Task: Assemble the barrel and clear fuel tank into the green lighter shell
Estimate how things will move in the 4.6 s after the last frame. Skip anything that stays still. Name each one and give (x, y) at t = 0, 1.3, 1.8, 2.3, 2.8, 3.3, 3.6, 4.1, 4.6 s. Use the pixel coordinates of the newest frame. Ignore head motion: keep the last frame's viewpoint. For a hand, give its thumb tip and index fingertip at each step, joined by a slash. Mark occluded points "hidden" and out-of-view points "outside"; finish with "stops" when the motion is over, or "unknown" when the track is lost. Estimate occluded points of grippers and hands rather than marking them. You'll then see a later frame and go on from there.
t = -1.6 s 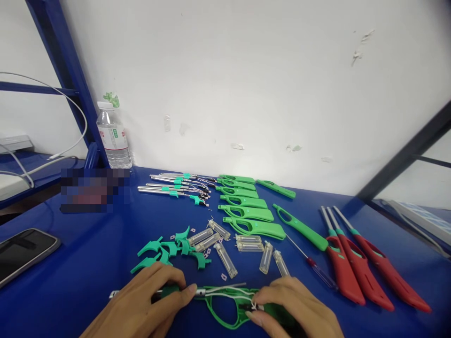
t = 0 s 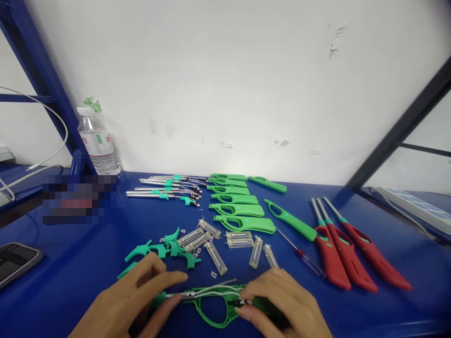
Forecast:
green lighter shell half: (233, 304) (238, 307) (239, 309) (240, 311) (242, 310) stops
teal plastic trigger: (190, 260) (222, 316) (225, 312) (228, 309) stops
left hand: (192, 271)/(193, 258) (202, 295)/(211, 306) unknown
right hand: (240, 303)/(242, 303) (248, 295)/(243, 300) (250, 297)/(245, 303) (246, 305)/(244, 312) (248, 306)/(246, 316) (250, 302)/(245, 310) (249, 303)/(246, 311) (245, 309)/(247, 314) (247, 307)/(247, 313)

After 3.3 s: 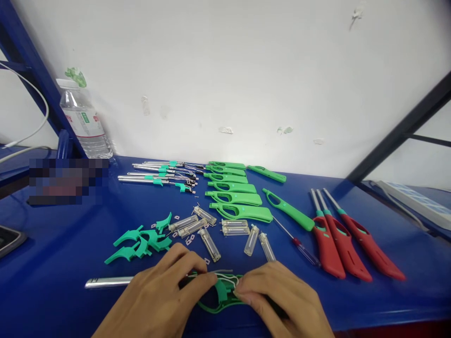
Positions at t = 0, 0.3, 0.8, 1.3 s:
left hand: (183, 282)/(214, 284) (177, 283)/(218, 278) (220, 295)/(218, 286) (209, 289)/(213, 289)

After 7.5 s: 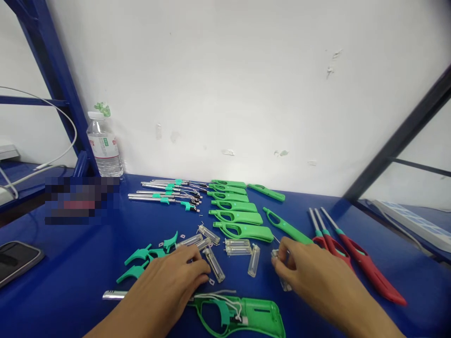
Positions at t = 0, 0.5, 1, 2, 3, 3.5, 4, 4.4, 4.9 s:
clear fuel tank: (281, 271) (281, 273) (267, 274) (263, 272) (255, 268) (253, 268) (234, 267) stops
small pink clip: (211, 282) hidden hidden hidden hidden hidden hidden (211, 262) (210, 259)
left hand: (195, 271)/(204, 279) (198, 270)/(205, 285) (191, 265)/(195, 276) (190, 270)/(197, 285) (189, 264)/(199, 273) (192, 262)/(200, 269) (208, 253)/(216, 262) (214, 260)/(215, 271) (216, 253)/(210, 267)
right hand: (281, 254)/(282, 267) (277, 259)/(280, 267) (265, 266)/(264, 270) (259, 266)/(257, 268) (251, 262)/(249, 263) (249, 262)/(247, 264) (232, 272)/(220, 263) (229, 274)/(214, 270) (228, 271)/(216, 270)

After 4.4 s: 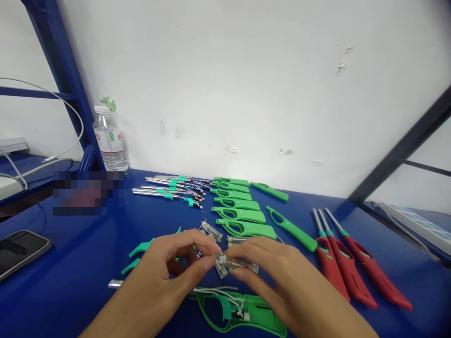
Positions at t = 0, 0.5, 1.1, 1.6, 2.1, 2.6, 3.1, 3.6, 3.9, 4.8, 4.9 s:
metal barrel with wires: (116, 284) (116, 284) (116, 284) (116, 284) (116, 284) (196, 290) (121, 277) (118, 284) (125, 283) (139, 283) (139, 283)
clear fuel tank: (237, 264) (237, 264) (227, 265) (225, 260) (258, 249) (249, 280) (247, 279) (248, 280) (248, 282) (253, 273) (253, 273)
small pink clip: (215, 257) (214, 255) (215, 265) (217, 260) (248, 249) (237, 286) (235, 284) (236, 285) (237, 288) (241, 274) (240, 274)
left hand: (218, 256)/(218, 266) (220, 249)/(213, 262) (218, 258)/(186, 271) (214, 256)/(194, 265) (198, 272)/(207, 284) (186, 287)/(188, 302) (187, 280)/(189, 302) (183, 280)/(185, 306) (206, 289)/(219, 271) (222, 269)/(237, 276) (223, 270)/(237, 277)
right hand: (231, 270)/(217, 266) (231, 267)/(219, 266) (232, 261)/(222, 274) (237, 257)/(223, 269) (250, 266)/(244, 252) (248, 294)/(246, 300) (249, 289)/(249, 293) (243, 283)/(251, 290) (246, 285)/(241, 292) (242, 285)/(243, 288) (242, 282)/(240, 285)

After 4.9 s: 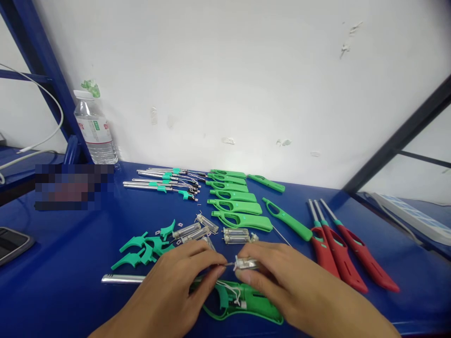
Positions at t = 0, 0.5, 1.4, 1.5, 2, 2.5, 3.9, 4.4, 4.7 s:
small pink clip: (235, 266) (234, 265) (233, 268) (233, 269) (231, 273) (230, 274) (229, 269) stops
left hand: (218, 262)/(232, 269) (219, 260)/(237, 263) (218, 262)/(236, 271) (219, 263)/(237, 271) (220, 266)/(229, 282) (219, 266)/(230, 283) (218, 262)/(227, 273) (219, 260)/(228, 273) (221, 260)/(230, 276)
right hand: (237, 273)/(236, 276) (236, 272)/(234, 276) (234, 275)/(232, 277) (234, 275)/(231, 279) (233, 283)/(243, 296) (235, 286)/(250, 299) (240, 273)/(240, 291) (239, 274)/(234, 290) (239, 276)/(237, 294)

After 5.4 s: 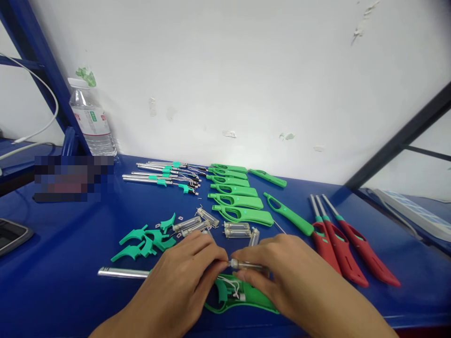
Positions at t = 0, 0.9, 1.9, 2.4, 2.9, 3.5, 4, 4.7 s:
green lighter shell half: (240, 296) (240, 296) (243, 298) (244, 299) (245, 299) (248, 301) (250, 298) (253, 295)
metal barrel with wires: (127, 273) (175, 275) (122, 271) (127, 268) (139, 266) (152, 257) (146, 267) (150, 267)
teal plastic trigger: (222, 292) (222, 292) (222, 292) (222, 292) (227, 294) (230, 294) (232, 294) (234, 292)
clear fuel tank: (249, 265) (257, 277) (263, 280) (262, 283) (260, 287) (257, 291) (261, 289) (254, 281)
left hand: (221, 252)/(231, 267) (196, 274)/(190, 277) (195, 270)/(213, 285) (196, 273)/(216, 287) (204, 291)/(213, 291) (206, 292)/(219, 289) (209, 294)/(229, 286) (239, 283)/(242, 267)
right hand: (239, 270)/(236, 284) (249, 290)/(247, 289) (255, 290)/(245, 285) (255, 302)/(255, 299) unknown

